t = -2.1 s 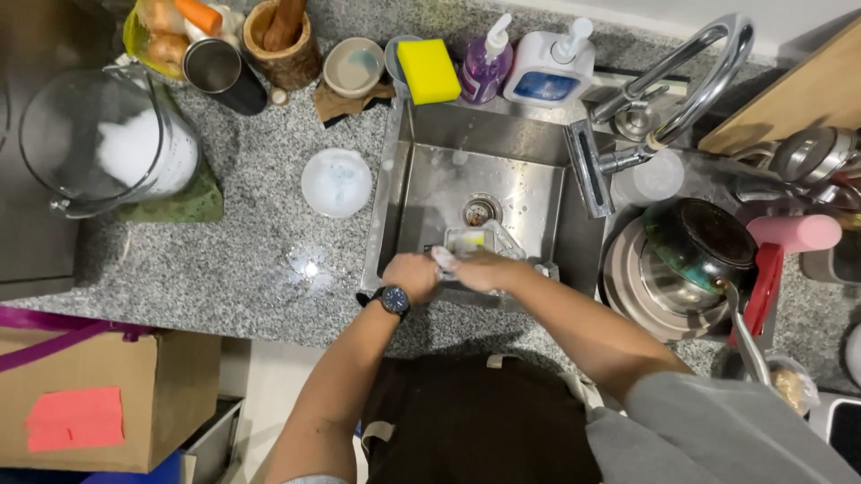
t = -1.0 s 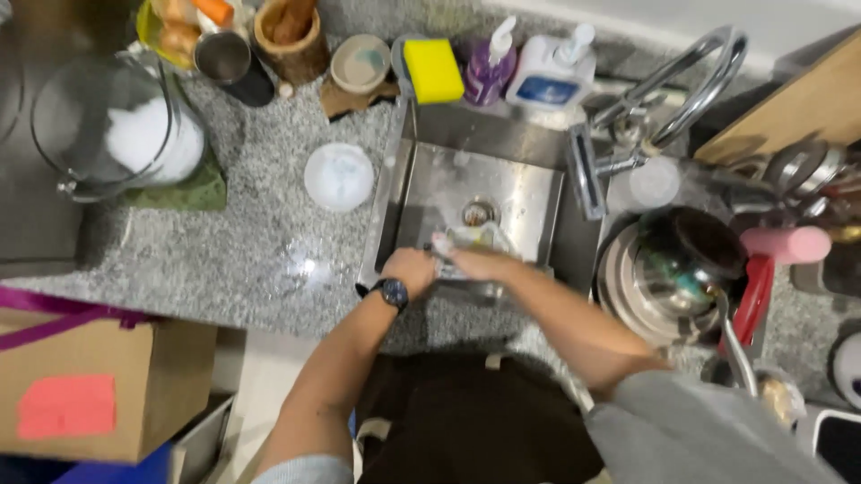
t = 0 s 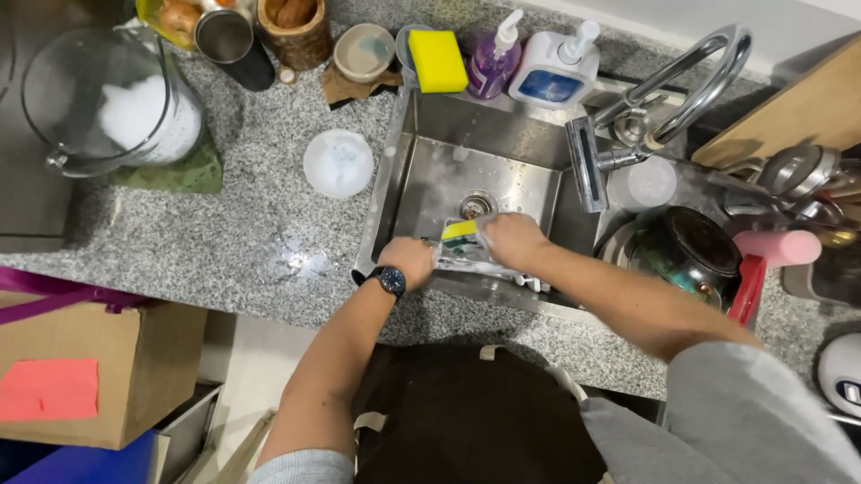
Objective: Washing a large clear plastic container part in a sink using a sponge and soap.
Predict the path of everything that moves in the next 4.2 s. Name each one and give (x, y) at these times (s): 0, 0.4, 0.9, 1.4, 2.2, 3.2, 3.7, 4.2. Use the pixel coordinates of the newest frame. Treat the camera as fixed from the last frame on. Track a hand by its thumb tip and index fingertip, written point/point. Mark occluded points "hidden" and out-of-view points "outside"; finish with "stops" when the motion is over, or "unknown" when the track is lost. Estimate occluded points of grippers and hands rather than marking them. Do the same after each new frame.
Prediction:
large clear plastic lid with chute: (467, 259) (468, 256) (466, 261) (465, 264) (466, 261) (470, 263) (461, 260) (445, 264)
soapy yellow and green sponge: (460, 234) (460, 224) (465, 247) (454, 250) hidden (478, 220) (403, 182) (342, 180)
right hand: (486, 252)/(489, 247) (479, 239)/(468, 236) (496, 271)/(495, 266) (471, 252)/(478, 256) (477, 259)/(487, 257) (514, 236)/(504, 212) (435, 203)/(435, 182) (377, 177)/(364, 159)

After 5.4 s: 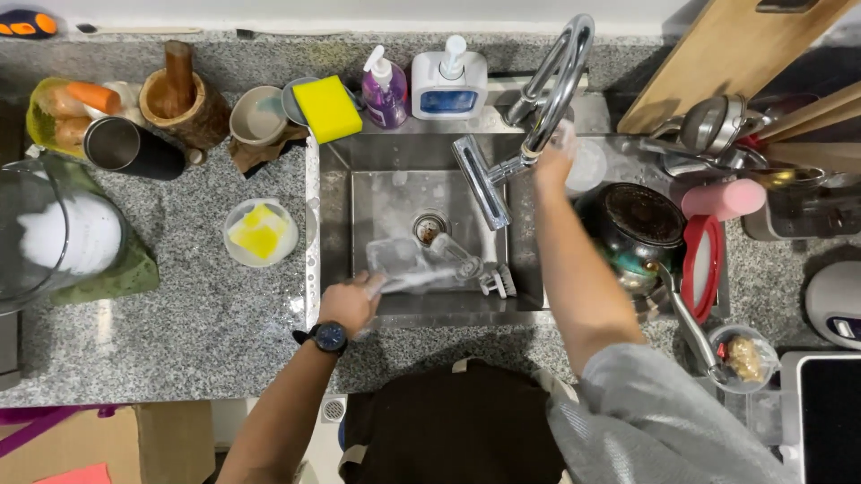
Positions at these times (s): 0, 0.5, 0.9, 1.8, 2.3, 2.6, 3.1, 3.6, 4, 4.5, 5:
large clear plastic lid with chute: (408, 270) (370, 221) (365, 221) (360, 234) stops
small clear plastic pusher: (453, 254) (453, 254) (453, 254) (453, 254) (453, 254) (453, 254) (447, 260) (437, 256) (430, 235) (457, 231) (465, 233)
left hand: (381, 298)/(386, 280) (365, 261)/(353, 237) (368, 260)/(337, 239) (493, 169)/(488, 156) (470, 177)/(469, 197) (447, 198)/(461, 207) (432, 252)/(425, 253) (435, 270)/(424, 271) (439, 243)/(423, 245) (446, 206)/(434, 193) (441, 204)/(444, 202)
right hand: (531, 133)/(537, 135) (468, 181)/(458, 186) (459, 175)/(454, 187) (491, 191)/(485, 180) (460, 208)/(459, 212) (446, 201)/(440, 208) (447, 262)/(453, 260) (446, 231)/(461, 232) (433, 236)/(446, 237) (461, 224)/(456, 220) (484, 220)/(480, 217)

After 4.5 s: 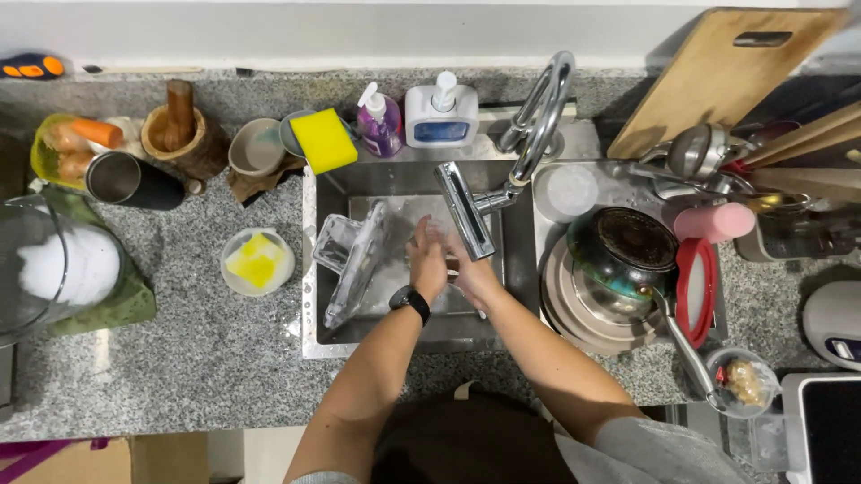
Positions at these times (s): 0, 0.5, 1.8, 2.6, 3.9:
small clear plastic pusher: (445, 255) (454, 260) hidden (461, 246) (450, 250)
left hand: (434, 230)/(423, 218) (430, 228)/(433, 226) (464, 203)/(455, 183) (455, 205)/(455, 205) (451, 242)/(449, 227)
right hand: (449, 248)/(446, 244) (472, 244)/(469, 241) (440, 228)/(441, 228) (456, 239)/(458, 245) (457, 240)/(459, 239)

